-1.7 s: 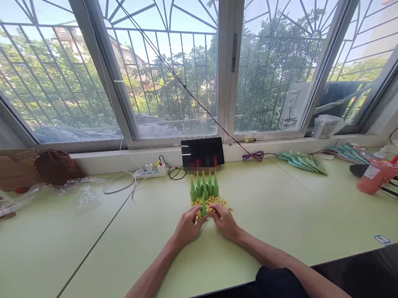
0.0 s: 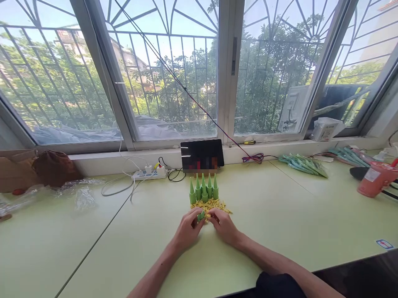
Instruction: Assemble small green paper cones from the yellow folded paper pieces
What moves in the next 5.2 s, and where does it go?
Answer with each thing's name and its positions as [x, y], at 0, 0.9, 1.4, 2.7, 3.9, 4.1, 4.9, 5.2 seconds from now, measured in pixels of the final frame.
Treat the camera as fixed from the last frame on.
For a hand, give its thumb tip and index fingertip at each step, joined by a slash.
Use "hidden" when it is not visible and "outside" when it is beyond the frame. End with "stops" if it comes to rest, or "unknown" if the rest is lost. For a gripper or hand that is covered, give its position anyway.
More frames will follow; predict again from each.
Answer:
right hand: [208, 216]/[207, 217] [208, 217]/[206, 220] [208, 217]/[205, 220] [209, 217]/[213, 226] [208, 218]/[207, 223] [208, 218]/[207, 223] [207, 217]/[207, 218] [207, 218]/[207, 220]

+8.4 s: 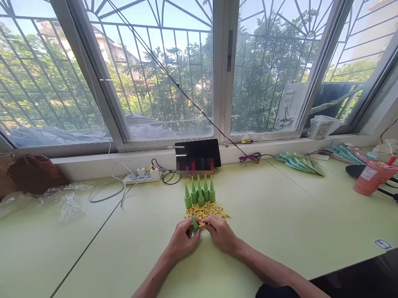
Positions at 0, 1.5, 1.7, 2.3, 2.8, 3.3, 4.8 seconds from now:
green cone: [195, 223] [196, 226] [195, 225] [196, 221] [198, 221] [197, 218] [164, 207]
small yellow piece: [202, 224] [203, 225] [202, 224] [204, 222] [206, 222] [206, 222] [172, 208]
left hand: [200, 229]/[201, 226] [199, 230]/[200, 230] [200, 228]/[200, 227] [201, 221]/[203, 214] [201, 220]/[204, 212] [200, 220]/[203, 217] [170, 206]/[170, 206]

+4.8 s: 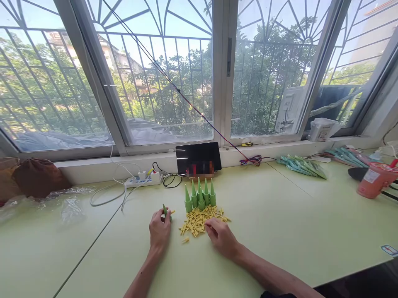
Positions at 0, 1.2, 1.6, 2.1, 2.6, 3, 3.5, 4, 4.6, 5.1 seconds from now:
green cone: [201, 202] [201, 202] [201, 202] [201, 202] [201, 202] [201, 202] [202, 204] [198, 198] [180, 213] [189, 219]
left hand: [170, 211]/[170, 210] [190, 214]/[193, 203] [192, 211]/[194, 199] [193, 212]/[194, 199] [191, 212]/[193, 203] [202, 207]/[205, 199] [203, 206]/[207, 198] [199, 197]/[201, 191] [186, 218]/[187, 212] [194, 223]/[196, 217]

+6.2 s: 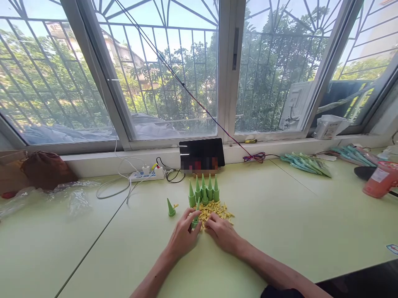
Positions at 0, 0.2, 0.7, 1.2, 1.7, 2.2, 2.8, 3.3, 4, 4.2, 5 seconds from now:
small yellow piece: hidden hidden hidden hidden [213, 218] [209, 221] [208, 223] stops
left hand: [200, 221]/[203, 214] [199, 221]/[203, 214] [198, 220]/[201, 209] [203, 219]/[201, 209] [204, 217]/[206, 214] [208, 223]/[209, 217] [210, 224]/[208, 221] [211, 224]/[206, 224] [212, 225]/[205, 224] [211, 225]/[205, 225] [209, 223]/[202, 226]
right hand: [208, 227]/[208, 231] [208, 226]/[208, 230] [209, 223]/[208, 227] [211, 224]/[210, 226] [216, 222]/[212, 221] [214, 225]/[210, 223] [212, 226]/[208, 225] [213, 226]/[209, 226] [213, 225]/[209, 226] [212, 225]/[210, 226] [210, 226]/[211, 230]

